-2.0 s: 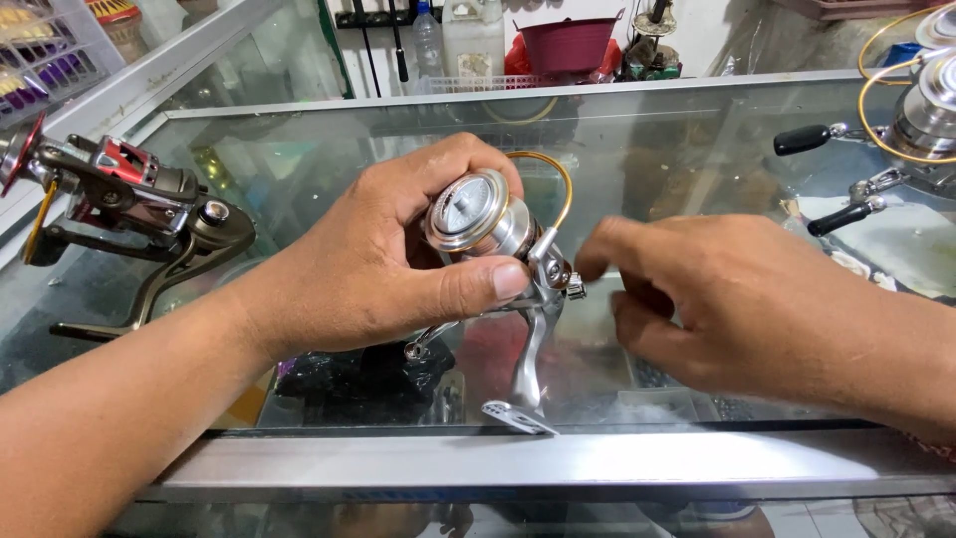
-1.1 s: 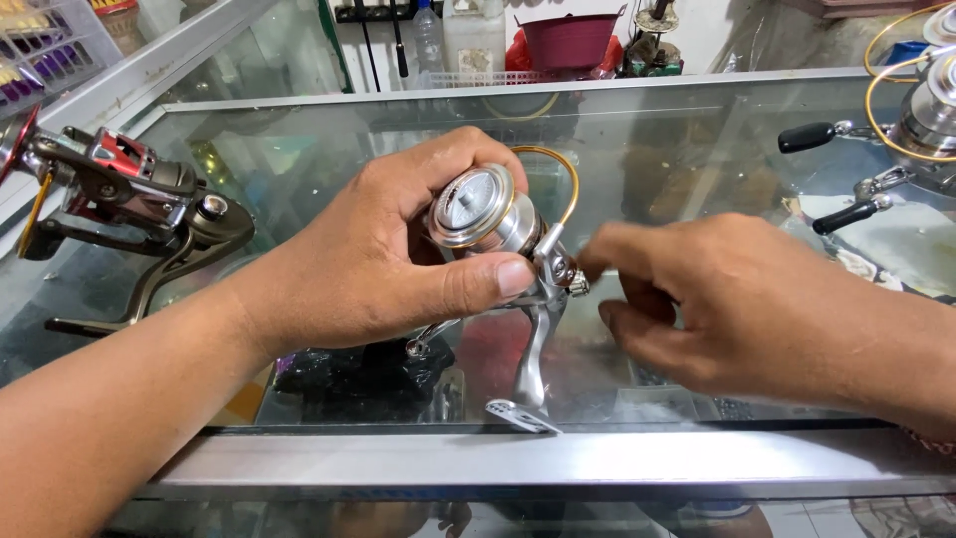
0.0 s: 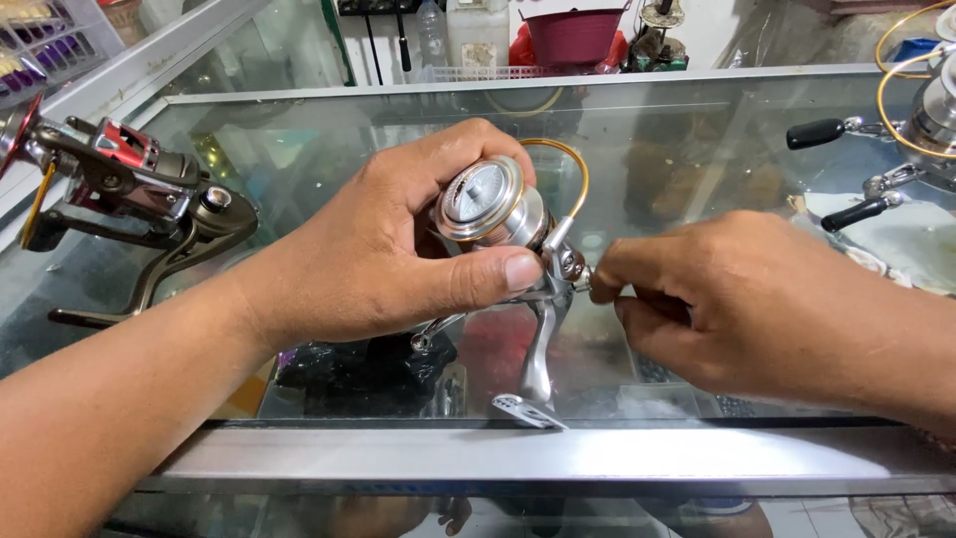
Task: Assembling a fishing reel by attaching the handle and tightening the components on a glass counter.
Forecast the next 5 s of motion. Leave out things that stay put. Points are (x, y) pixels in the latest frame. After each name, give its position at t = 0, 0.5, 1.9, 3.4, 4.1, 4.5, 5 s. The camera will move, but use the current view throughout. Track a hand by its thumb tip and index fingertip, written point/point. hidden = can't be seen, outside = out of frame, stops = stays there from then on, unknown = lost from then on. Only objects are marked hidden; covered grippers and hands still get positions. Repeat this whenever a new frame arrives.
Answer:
right hand: (632, 306)/(595, 281) (623, 307)/(597, 279) (620, 313)/(592, 262) (593, 308)/(583, 266) (581, 302)/(582, 266) (579, 297)/(614, 296) (574, 298)/(627, 306)

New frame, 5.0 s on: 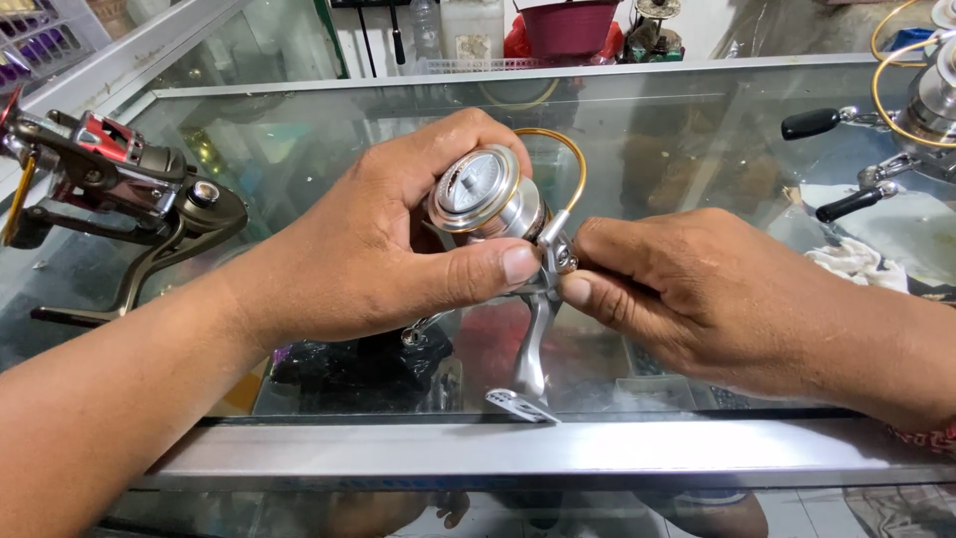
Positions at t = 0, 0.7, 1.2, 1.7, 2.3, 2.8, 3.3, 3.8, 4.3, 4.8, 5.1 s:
left hand: (529, 260)/(520, 206) (532, 258)/(522, 205) (529, 258)/(517, 207) (531, 260)/(521, 207) (532, 259)/(521, 203) (526, 253)/(523, 184) (487, 190)/(485, 98) (447, 230)/(453, 193) (477, 242)/(491, 158) (515, 312)/(537, 148) (535, 280)/(523, 182)
right hand: (570, 292)/(624, 299) (572, 290)/(622, 297) (578, 294)/(623, 300) (575, 292)/(598, 285) (573, 286)/(621, 301) (566, 288)/(618, 306) (565, 270)/(593, 297) (575, 268)/(606, 288) (567, 274)/(600, 289) (570, 288)/(567, 284) (568, 281)/(603, 305)

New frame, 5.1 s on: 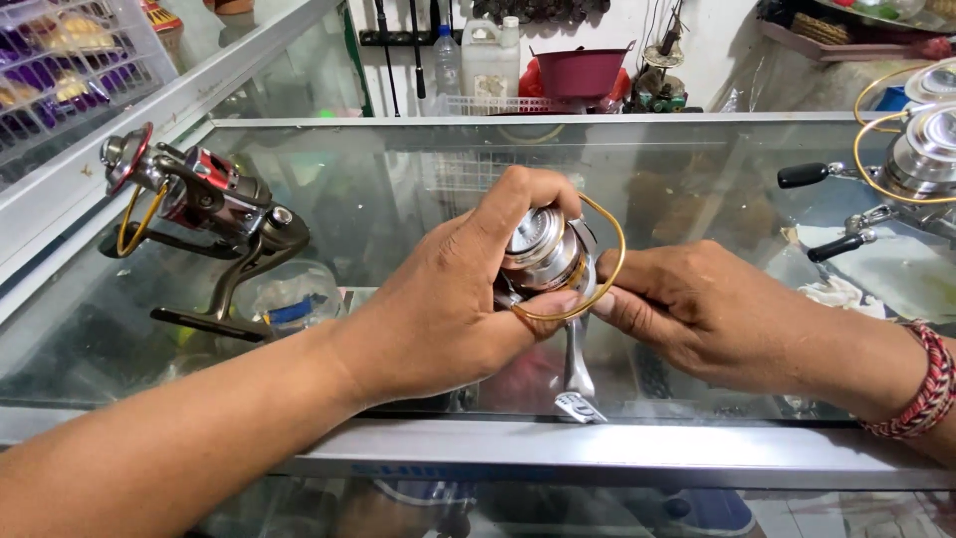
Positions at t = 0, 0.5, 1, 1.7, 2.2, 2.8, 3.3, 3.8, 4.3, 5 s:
silver spinning reel with gold bail: (550, 272) (549, 271) (562, 267) (575, 275) (574, 275) (573, 277) (575, 275) (581, 276) (582, 277) (567, 255)
left hand: (576, 300)/(571, 222) (568, 303)/(579, 216) (572, 303)/(590, 211) (563, 306)/(594, 198) (561, 309)/(591, 196) (566, 309)/(590, 198) (563, 310)/(590, 198) (564, 314)/(589, 198) (565, 316)/(590, 202) (581, 302)/(614, 196)
right hand: (595, 304)/(624, 326) (596, 306)/(566, 289) (634, 304)/(591, 288) (651, 318)/(624, 321) (623, 316)/(612, 303) (614, 309)/(583, 301) (619, 305)/(586, 288) (624, 311)/(603, 312) (632, 316)/(614, 309) (618, 298)/(650, 322)

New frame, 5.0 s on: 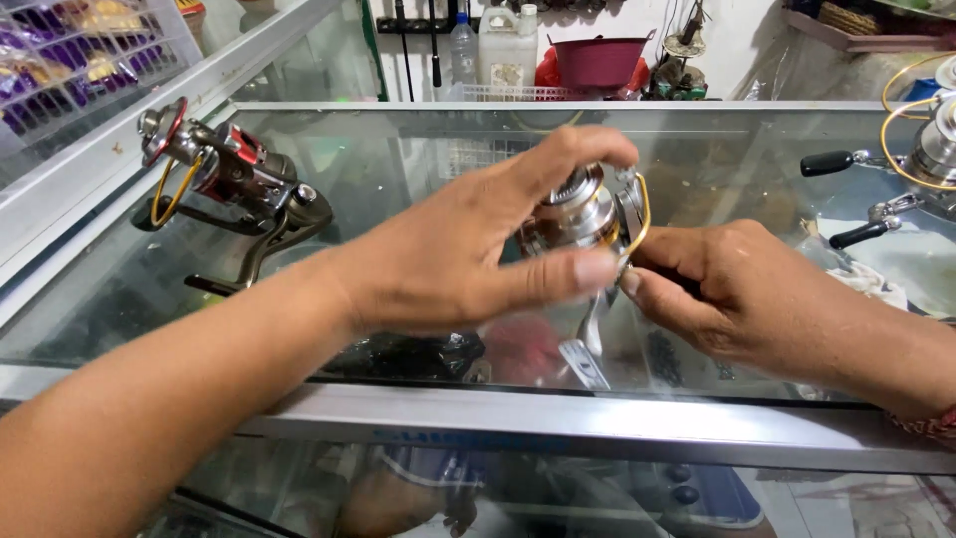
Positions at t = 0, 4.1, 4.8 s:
silver spinning reel with gold bail: (583, 235) (383, 145) (383, 145)
silver spinning reel with gold bail: (932, 161) (753, 200) (708, 227)
left hand: (598, 269)/(631, 172) (756, 529)/(676, 438) (626, 316)/(594, 167)
right hand: (631, 281)/(662, 306) (687, 173)/(704, 132) (637, 174)/(675, 151)

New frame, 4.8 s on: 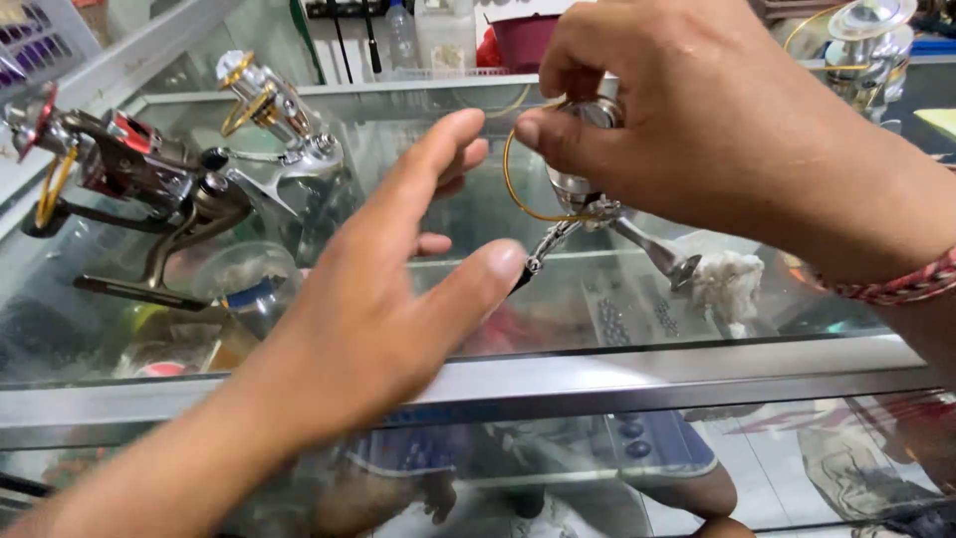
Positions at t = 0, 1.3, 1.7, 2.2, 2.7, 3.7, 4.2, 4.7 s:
silver spinning reel with gold bail: (587, 167) (586, 170) (575, 144) (575, 152) (583, 150) (579, 152) (575, 154) (579, 161)
left hand: (503, 256)/(476, 115) (551, 187)/(633, 76) (598, 146)/(579, 67) (605, 147)/(579, 66) (611, 154)/(597, 65) (604, 165)/(592, 73) (604, 162)/(590, 69) (604, 174)/(595, 73)
right hand: (531, 126)/(565, 100) (624, 215)/(669, 213) (612, 206)/(658, 218) (608, 202)/(628, 209) (615, 207)/(651, 214) (673, 186)/(624, 119) (665, 191)/(612, 129) (676, 178)/(629, 102)

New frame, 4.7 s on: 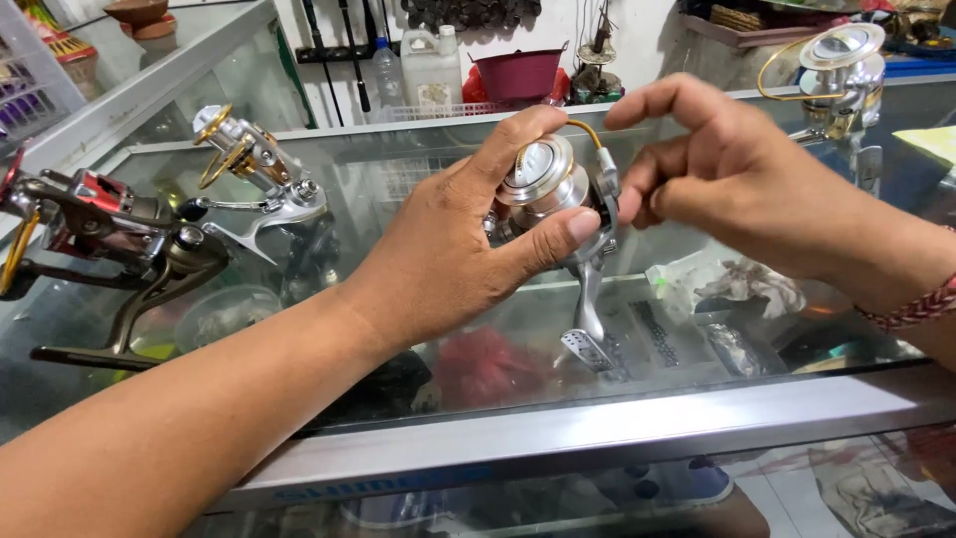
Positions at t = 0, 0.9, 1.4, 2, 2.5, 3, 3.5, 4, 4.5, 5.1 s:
right hand: (659, 218)/(606, 144) (612, 229)/(599, 220) (590, 253)/(622, 264) (595, 259)/(612, 250) (596, 248)/(615, 253) (591, 251)/(622, 258) (587, 252)/(620, 264) (590, 250)/(622, 256) (612, 231)/(598, 189) (620, 210)/(598, 158)

